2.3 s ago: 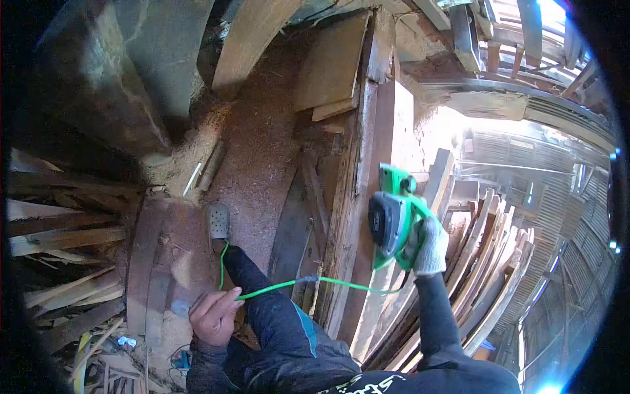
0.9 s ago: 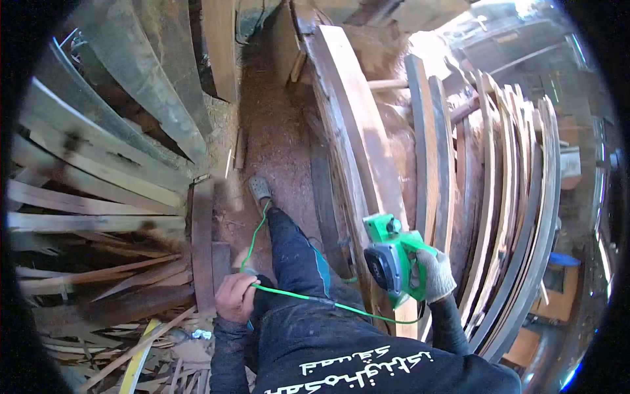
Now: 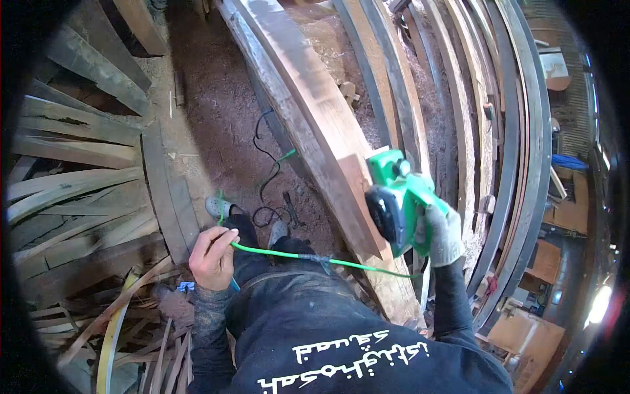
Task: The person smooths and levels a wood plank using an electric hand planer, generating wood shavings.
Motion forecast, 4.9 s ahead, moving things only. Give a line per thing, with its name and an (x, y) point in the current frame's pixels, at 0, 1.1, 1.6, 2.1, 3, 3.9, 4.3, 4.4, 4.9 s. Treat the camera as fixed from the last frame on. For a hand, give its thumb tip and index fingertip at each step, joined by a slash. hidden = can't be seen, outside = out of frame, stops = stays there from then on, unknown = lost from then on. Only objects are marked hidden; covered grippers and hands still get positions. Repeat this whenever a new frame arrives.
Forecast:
green electric hand planer: (400, 204) (397, 242) (387, 211) (377, 192) (345, 101) (413, 249) (402, 214) (399, 205) (381, 165)
green power cord: (285, 255) (341, 267) (327, 241) (317, 223) (284, 202) (362, 271) (341, 252) (337, 246) (310, 222)
left hand: (231, 243)/(234, 231) (303, 248)/(314, 241) (282, 221)/(293, 210) (275, 202)/(284, 191) (243, 191)/(246, 179) (331, 254)/(341, 248) (305, 236)/(312, 229) (295, 231)/(303, 222) (271, 212)/(274, 200)
right hand: (428, 206)/(420, 207) (404, 256)/(408, 254) (395, 224)/(399, 224) (386, 207)/(392, 207) (352, 94)/(350, 98) (418, 264)/(421, 261) (410, 230)/(414, 227) (407, 218)/(411, 215) (388, 169)/(394, 170)

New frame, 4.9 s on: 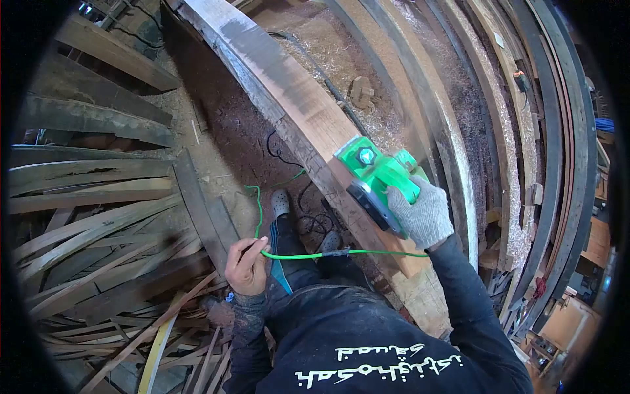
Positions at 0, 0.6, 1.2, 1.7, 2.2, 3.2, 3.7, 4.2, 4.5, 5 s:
green electric hand planer: (381, 184) (395, 170) (436, 262) (419, 225) (375, 149) (434, 264) (415, 223) (372, 151) (350, 94) (419, 286)
green power cord: (305, 256) (319, 266) (387, 295) (356, 270) (309, 248) (399, 292) (373, 235) (314, 179) (317, 181) (392, 237)
left hand: (265, 250)/(263, 240) (264, 260)/(267, 252) (342, 275)/(355, 269) (310, 255)/(317, 246) (261, 244)/(267, 233) (345, 268)/(358, 262) (304, 213)/(318, 206) (251, 175)/(265, 165) (244, 176)/(257, 167) (310, 219)/(319, 213)
right hand: (388, 189)/(401, 187) (412, 183)/(408, 170) (449, 285)/(454, 280) (431, 245)/(439, 241) (380, 161)/(384, 157) (446, 287)/(453, 283) (428, 246)/(438, 244) (374, 158)/(390, 169) (330, 83)/(342, 92) (435, 309)/(446, 294)

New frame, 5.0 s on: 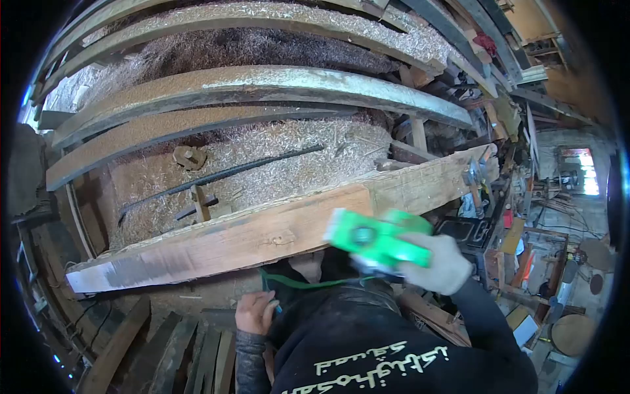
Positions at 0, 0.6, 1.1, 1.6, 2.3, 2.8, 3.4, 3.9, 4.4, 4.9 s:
green electric hand planer: (379, 241) hidden hidden hidden (435, 227) (446, 217) (444, 217) (462, 219) stops
thick wooden plank: (226, 246) (226, 246) (226, 246) (226, 246) (226, 246) (226, 246) (226, 246) (208, 279) (205, 312) (186, 387)
green power cord: (300, 286) hidden hidden hidden hidden hidden (468, 211) stops
left hand: (272, 303)/(270, 294) (356, 231)/(309, 212) (356, 239)/(307, 210) (358, 239)/(306, 211) (356, 230)/(308, 212) (354, 256)/(316, 241) (369, 249)/(334, 255) (346, 253)/(339, 241) (356, 315)/(337, 291) outside
right hand: (399, 268)/(398, 241) (423, 219)/(425, 217) (397, 220)/(400, 219) (391, 214)/(393, 212) (433, 231)/(431, 225) (465, 232)/(460, 217) (429, 202)/(420, 174) (374, 259)/(356, 238) (411, 317)/(375, 288) outside

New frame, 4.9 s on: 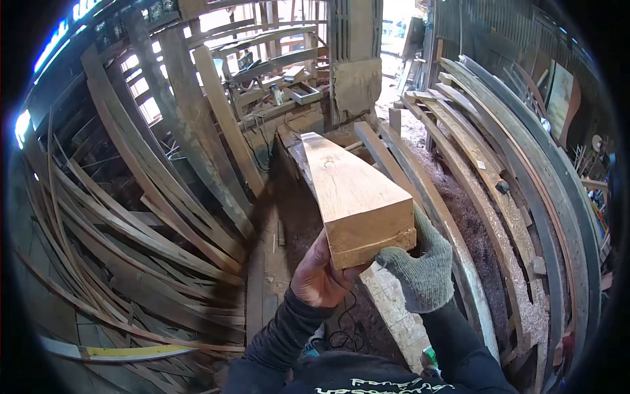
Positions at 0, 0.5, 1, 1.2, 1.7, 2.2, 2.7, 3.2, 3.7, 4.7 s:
green electric hand planer: (430, 359) (430, 359) (430, 359) (430, 359) (430, 359) (430, 359) (430, 359) (430, 359) (449, 349) (398, 300)
thick wooden plank: (349, 187) (342, 187) (319, 190) (305, 189) (299, 189) (347, 187) (338, 241) (351, 248) (364, 234) (364, 234)
green power cord: outside outside outside outside outside outside outside outside outside (368, 347)
left hand: (314, 244)/(346, 218) (296, 242)/(329, 218) (285, 257)/(308, 237) (284, 259)/(295, 231) (267, 257)/(293, 230) (307, 242)/(339, 217) (343, 327)/(347, 322) (380, 336)/(380, 328) (375, 346)/(366, 339) (330, 338)/(330, 336)
right hand: (376, 256)/(400, 203) (360, 258)/(385, 202) (355, 260)/(383, 197) (348, 268)/(376, 200) (345, 270)/(375, 202) (371, 255)/(400, 197) (362, 336)/(369, 323) (396, 332)/(405, 317) (451, 368)/(458, 363) (411, 325)/(419, 325)

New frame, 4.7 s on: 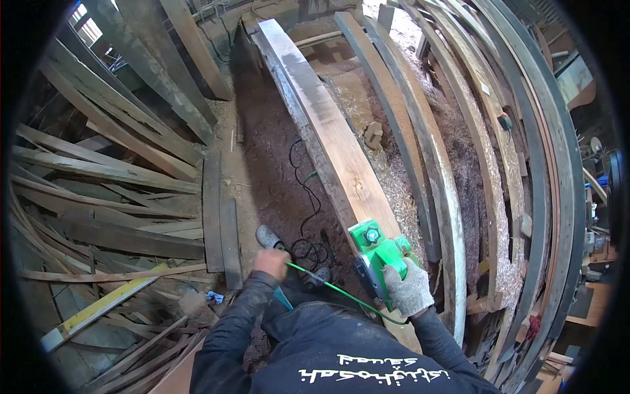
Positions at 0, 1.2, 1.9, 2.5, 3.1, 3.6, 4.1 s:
green electric hand planer: (380, 259) (248, 32) outside (244, 12) (283, 87) (326, 135) (289, 72)
green power cord: (330, 285) (199, 100) (219, 40) (211, 47) (229, 105) (253, 140) (239, 102)
left hand: (286, 263)/(286, 261) (201, 125)/(200, 123) (209, 72)/(206, 72) (195, 81)/(194, 81) (227, 139)/(230, 129) (250, 169)/(255, 155) (233, 138)/(237, 126)
right hand: (386, 267)/(395, 265) (303, 83)/(310, 91) (268, 28)/(277, 37) (268, 26)/(275, 33) (340, 145)/(349, 147) (377, 186)/(384, 191) (347, 123)/(354, 132)

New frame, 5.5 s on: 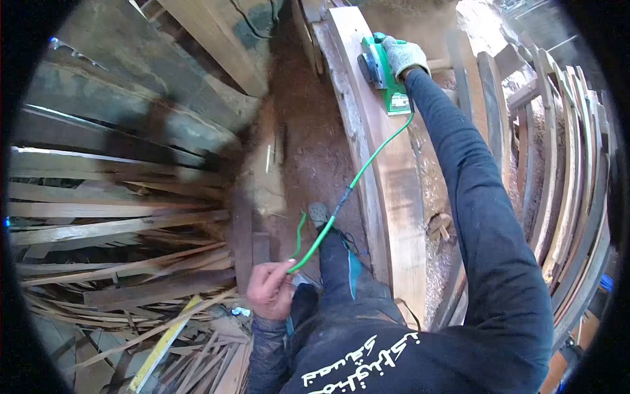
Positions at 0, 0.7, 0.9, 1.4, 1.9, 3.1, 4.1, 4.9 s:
green electric hand planer: (383, 71) (421, 331) (416, 367) (421, 355) (428, 313) (402, 113) (416, 187) (404, 383)
green power cord: (320, 237) (352, 359) (369, 385) (366, 379) (362, 351) (339, 245) (326, 303) outside
left hand: (291, 274)/(291, 261) (321, 350)/(329, 348) (346, 370)/(356, 371) (339, 367)/(351, 367) (330, 342)/(338, 339) (301, 262)/(307, 248) (285, 315)/(285, 308) outside
right hand: (381, 40)/(390, 50) (427, 337)/(432, 331) (419, 378)/(423, 373) (427, 365)/(430, 364) (433, 321)/(437, 319) (403, 92)/(408, 102) (424, 169)/(428, 169) (407, 391)/(412, 388)

